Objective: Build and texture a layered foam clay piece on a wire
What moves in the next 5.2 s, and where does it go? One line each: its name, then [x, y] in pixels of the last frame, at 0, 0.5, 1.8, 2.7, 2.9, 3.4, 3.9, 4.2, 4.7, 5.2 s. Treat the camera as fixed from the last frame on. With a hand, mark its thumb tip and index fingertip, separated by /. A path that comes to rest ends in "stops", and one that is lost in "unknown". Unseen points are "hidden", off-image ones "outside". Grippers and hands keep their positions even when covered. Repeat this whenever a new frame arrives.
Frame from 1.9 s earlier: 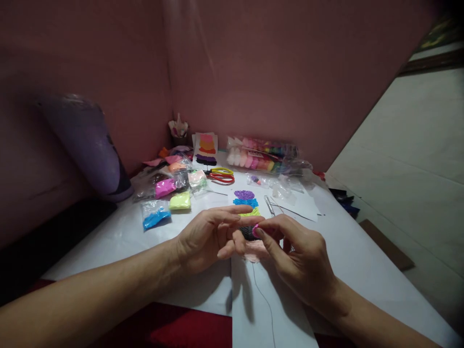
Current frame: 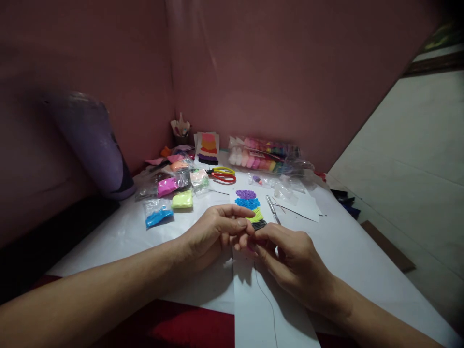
small pink foam clay piece: hidden hidden [246, 251] [260, 237] [258, 232] [250, 230] [259, 233] [257, 229] [259, 221] [257, 230]
left hand: [248, 228]/[254, 215] [250, 223]/[253, 216] [249, 232]/[250, 213] [264, 231]/[260, 241] [265, 232]/[255, 232] [273, 237]/[262, 230] [270, 230]/[256, 227] [268, 228]/[257, 228] [262, 222]/[253, 222] [273, 234]/[256, 230]
right hand: [259, 245]/[252, 248] [257, 248]/[253, 255] [253, 252]/[249, 255] [258, 240]/[258, 238] [263, 235]/[259, 233] [262, 244]/[255, 239] [260, 237]/[257, 235] [261, 234]/[260, 235] [265, 218]/[267, 222] [256, 234]/[258, 228]

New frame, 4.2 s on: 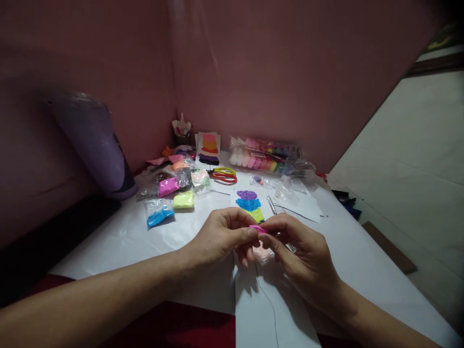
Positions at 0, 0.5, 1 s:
right hand: [263, 235]/[261, 236] [266, 220]/[269, 223] [258, 235]/[259, 229]

